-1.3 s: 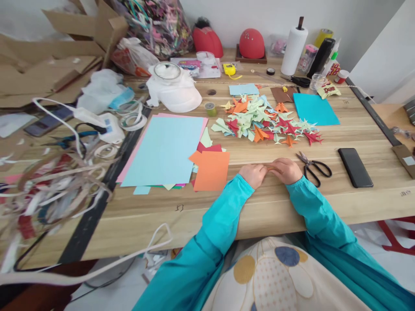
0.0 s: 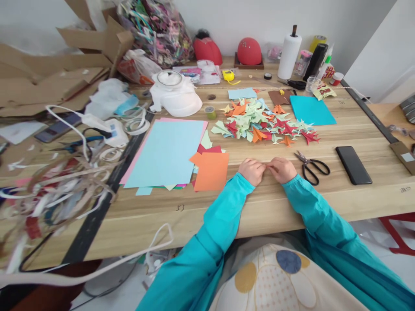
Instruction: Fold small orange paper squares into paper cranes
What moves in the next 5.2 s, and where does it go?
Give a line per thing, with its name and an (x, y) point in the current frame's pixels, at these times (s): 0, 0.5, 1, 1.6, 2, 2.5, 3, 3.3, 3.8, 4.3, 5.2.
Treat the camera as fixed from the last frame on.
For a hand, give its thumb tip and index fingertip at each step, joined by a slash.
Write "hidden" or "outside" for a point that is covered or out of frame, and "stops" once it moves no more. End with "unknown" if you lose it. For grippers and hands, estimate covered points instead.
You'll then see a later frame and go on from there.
left hand: (264, 169)/(265, 169) (261, 161)/(262, 162) stops
right hand: (268, 166)/(267, 169) (264, 159)/(266, 163) (264, 160)/(261, 160) (265, 159)/(263, 161) (263, 160)/(263, 164) (263, 160)/(264, 164) (263, 161)/(262, 162) (264, 160)/(264, 163) (263, 162)/(261, 163) (262, 161)/(265, 163) (265, 160)/(266, 162)

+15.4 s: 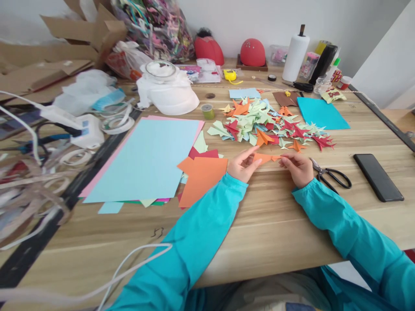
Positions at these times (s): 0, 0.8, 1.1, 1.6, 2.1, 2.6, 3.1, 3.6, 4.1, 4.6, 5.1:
small orange folded paper: (267, 159) (273, 165) (274, 164) (271, 167) (272, 165) (272, 165) (271, 167) stops
left hand: (262, 160)/(259, 147) (276, 175)/(273, 168) (274, 174)/(272, 162) (275, 174)/(274, 166) (274, 172)/(273, 168) (273, 172)/(273, 171) (273, 171)/(269, 171) (272, 168)/(267, 166) (269, 165)/(266, 163) (273, 172)/(266, 162) (275, 176)/(267, 163)
right hand: (282, 158)/(280, 157) (276, 166)/(272, 162) (277, 163)/(275, 160) (274, 168)/(270, 163) (274, 167)/(273, 164) (273, 170)/(272, 164) (271, 171)/(270, 165) (272, 173)/(271, 165) (271, 172)/(271, 165) (271, 173)/(270, 166) (270, 177)/(269, 168)

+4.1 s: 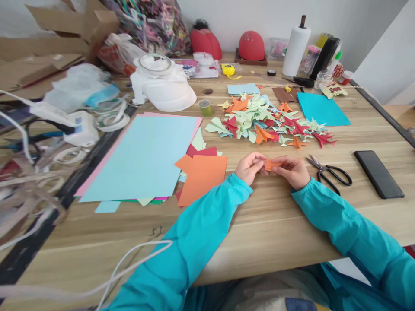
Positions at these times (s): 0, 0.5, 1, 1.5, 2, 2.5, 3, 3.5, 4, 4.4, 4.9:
small orange folded paper: (270, 165) (269, 164) (271, 166) (271, 165) (273, 163) (272, 163) (263, 152) (269, 160) (275, 166) (277, 164) (273, 163)
left hand: (269, 162)/(266, 160) (273, 170)/(265, 159) (274, 174)/(267, 161) (272, 168)/(268, 159) (272, 174)/(271, 174) (271, 171)/(268, 174) (261, 160)/(257, 160) (273, 166)/(263, 165) (274, 166)/(276, 162) (270, 162)/(276, 151) (270, 161)/(272, 158)
right hand: (271, 170)/(271, 162) (271, 171)/(269, 163) (270, 174)/(269, 166) (273, 171)/(272, 162) (271, 167)/(267, 163) (273, 166)/(264, 163) (271, 176)/(262, 166) (275, 166)/(268, 163) (280, 167)/(277, 171) (284, 165)/(282, 168) (279, 166)/(275, 160)

